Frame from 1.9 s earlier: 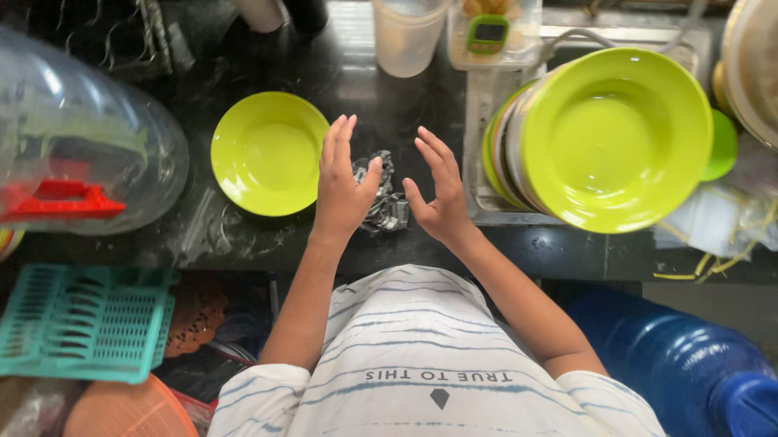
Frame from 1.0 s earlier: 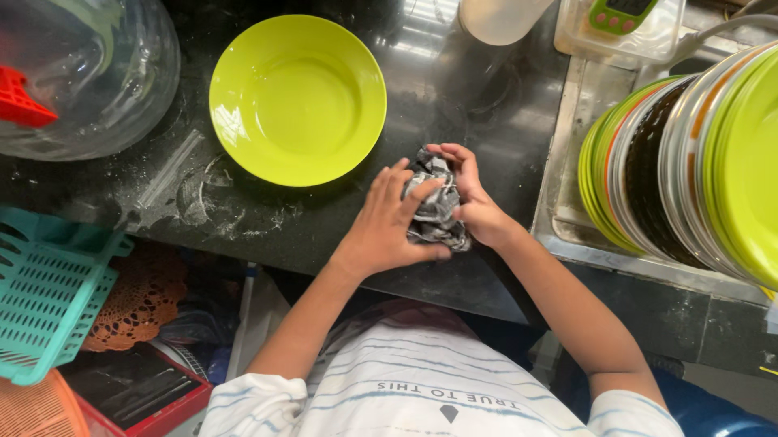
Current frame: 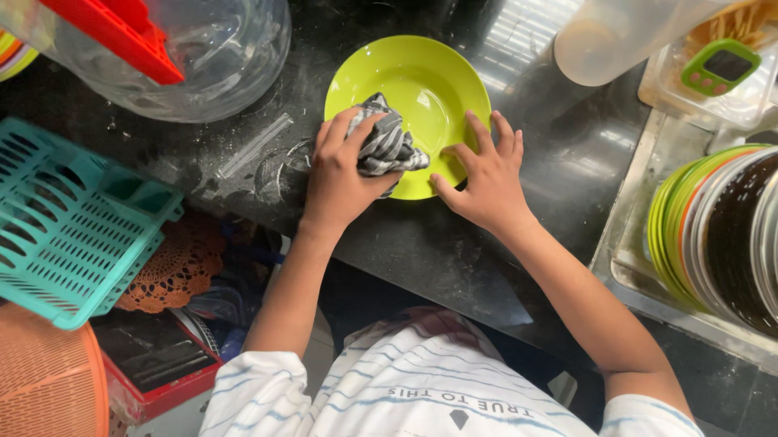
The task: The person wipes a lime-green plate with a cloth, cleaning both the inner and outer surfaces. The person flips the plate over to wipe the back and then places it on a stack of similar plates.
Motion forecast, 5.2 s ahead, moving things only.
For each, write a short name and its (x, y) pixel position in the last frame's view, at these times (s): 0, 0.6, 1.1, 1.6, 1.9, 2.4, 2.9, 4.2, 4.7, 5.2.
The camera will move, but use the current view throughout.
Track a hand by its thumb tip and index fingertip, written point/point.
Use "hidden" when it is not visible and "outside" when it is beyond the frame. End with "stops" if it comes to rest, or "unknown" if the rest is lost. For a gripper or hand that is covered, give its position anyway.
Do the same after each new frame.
lime-green plate: (407, 117) (390, 150) (391, 161) (399, 160) (396, 158) (392, 155) (390, 155) (405, 163) (405, 163) (390, 171)
black-and-white checked cloth: (384, 138) (400, 130) (430, 153) (436, 171) (424, 129) (443, 150) (398, 173) (428, 145) (433, 154) (385, 183)
left hand: (397, 171)/(379, 116) (408, 157)/(401, 105) (415, 189)/(438, 128) (414, 206)/(445, 151) (398, 165)/(430, 110) (420, 176)/(457, 126) (389, 188)/(423, 153) (417, 161)/(433, 125) (411, 173)/(431, 131) (391, 180)/(408, 161)
right hand: (437, 181)/(449, 158) (416, 218)/(451, 125) (417, 230)/(460, 129) (425, 217)/(467, 132) (427, 217)/(470, 128) stops

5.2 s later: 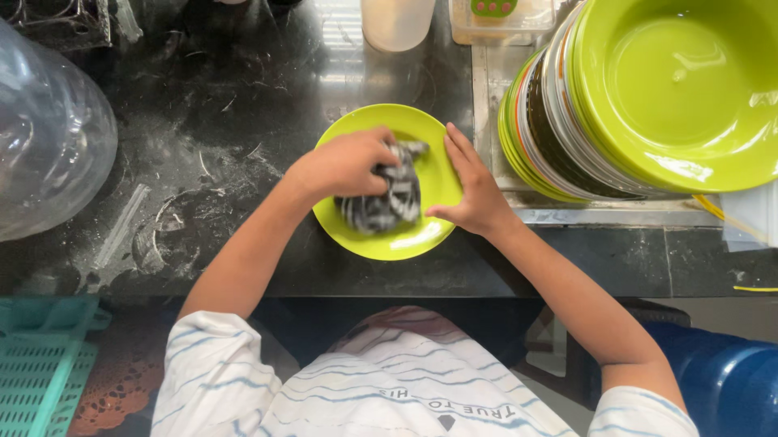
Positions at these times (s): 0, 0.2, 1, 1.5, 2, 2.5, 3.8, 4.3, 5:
black-and-white checked cloth: (384, 191) (432, 169) (421, 192) (409, 203) (388, 176) (398, 150) (408, 198) (380, 185) (393, 203)
left hand: (390, 189)/(406, 171) (419, 206)/(428, 161) (399, 206)/(441, 181) (396, 206)/(444, 173) (379, 185)/(416, 178) (400, 189)/(417, 153) (382, 226)/(425, 197) (375, 218)/(416, 181) (371, 230)/(419, 198)

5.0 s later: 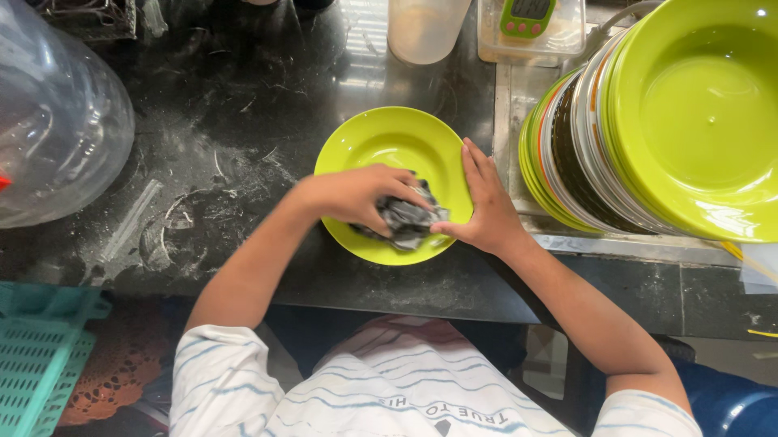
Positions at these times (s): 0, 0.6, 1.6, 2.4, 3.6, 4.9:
black-and-white checked cloth: (405, 214) (421, 163) (394, 201) (414, 181) (424, 199) (396, 196)
left hand: (381, 239)/(431, 210) (401, 192)/(431, 152) (395, 225)/(423, 189) (406, 210)/(427, 161) (410, 223)/(436, 185) (390, 223)/(429, 188)

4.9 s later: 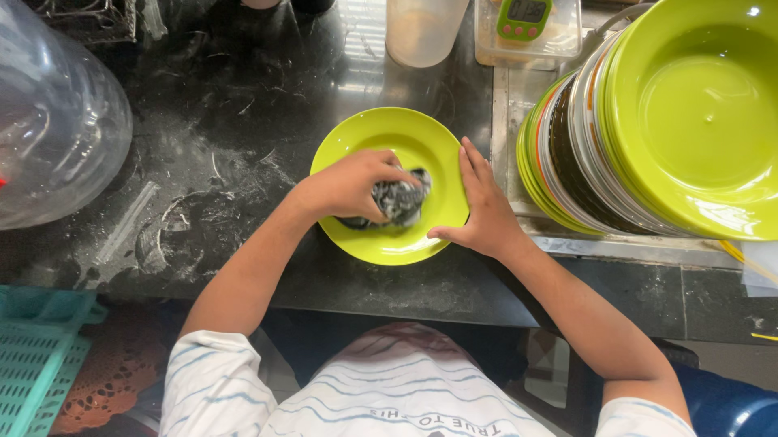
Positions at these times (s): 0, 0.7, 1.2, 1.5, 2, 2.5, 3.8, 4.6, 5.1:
black-and-white checked cloth: (394, 199) (412, 211) (392, 193) (400, 210) (421, 197) (413, 203) (418, 206) (426, 181) (429, 179)
left hand: (387, 226)/(426, 190) (399, 238)/(437, 201) (401, 215)/(421, 171) (407, 219)/(431, 181) (408, 208)/(432, 166) (402, 221)/(417, 181) (403, 220)/(431, 203) (417, 212)/(434, 179) (410, 200)/(433, 175)

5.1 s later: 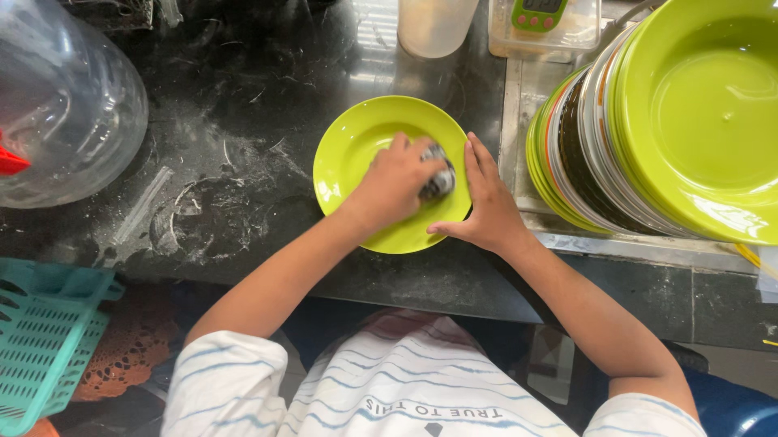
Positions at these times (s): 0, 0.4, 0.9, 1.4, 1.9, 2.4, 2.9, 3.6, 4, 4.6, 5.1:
lime-green plate: (393, 175) (392, 175) (392, 173) (394, 172) (395, 167) (395, 166) (397, 170) (458, 130) (442, 144) (399, 156) (428, 181)
black-and-white checked cloth: (433, 172) (435, 165) (442, 177) (427, 195) (393, 170) (406, 134) (416, 131) (394, 160) (422, 187) (357, 153) (301, 124)
left hand: (413, 193)/(437, 168) (417, 188)/(449, 155) (423, 200)/(452, 164) (407, 209)/(445, 181) (378, 206)/(417, 158) (403, 162)/(415, 111) (411, 172)/(423, 120) (421, 185)/(394, 135) (432, 213)/(422, 177) (340, 213)/(361, 168) (342, 151)/(295, 108)
right hand: (429, 233)/(469, 140) (428, 233)/(467, 140) (428, 235)/(469, 142) (426, 230)/(473, 142) (428, 229)/(476, 142) (429, 231)/(477, 142) (461, 182)/(473, 139) (521, 210)/(506, 172) (438, 249)/(465, 201) (382, 271)/(391, 238) (466, 185)/(496, 155)

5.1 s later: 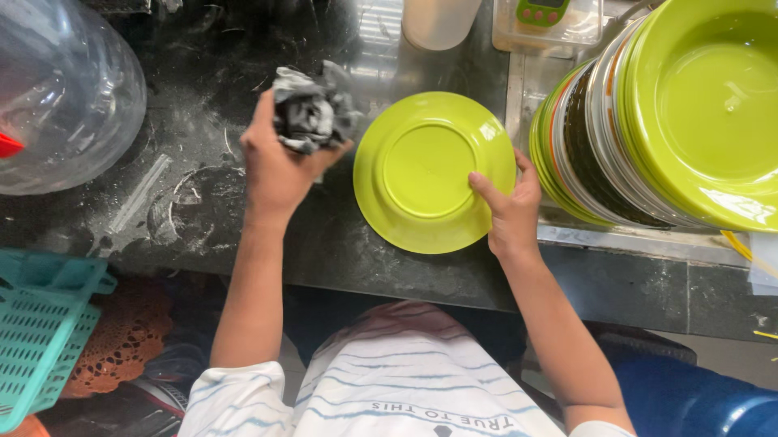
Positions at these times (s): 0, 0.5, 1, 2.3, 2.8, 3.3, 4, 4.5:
black-and-white checked cloth: (311, 110) (417, 145) (452, 142) (460, 137) (458, 133) (447, 166) (459, 157) (425, 181)
left hand: (352, 139)/(306, 93) (419, 170)/(407, 129) (397, 215)/(418, 112) (387, 214)/(404, 107) stops
right hand: (472, 177)/(503, 148) (461, 182)/(493, 140) (448, 170)/(450, 129) (458, 169)/(450, 122) (462, 177)/(440, 144) (440, 195)/(438, 142) (451, 155)/(473, 124) (438, 181)/(441, 149)

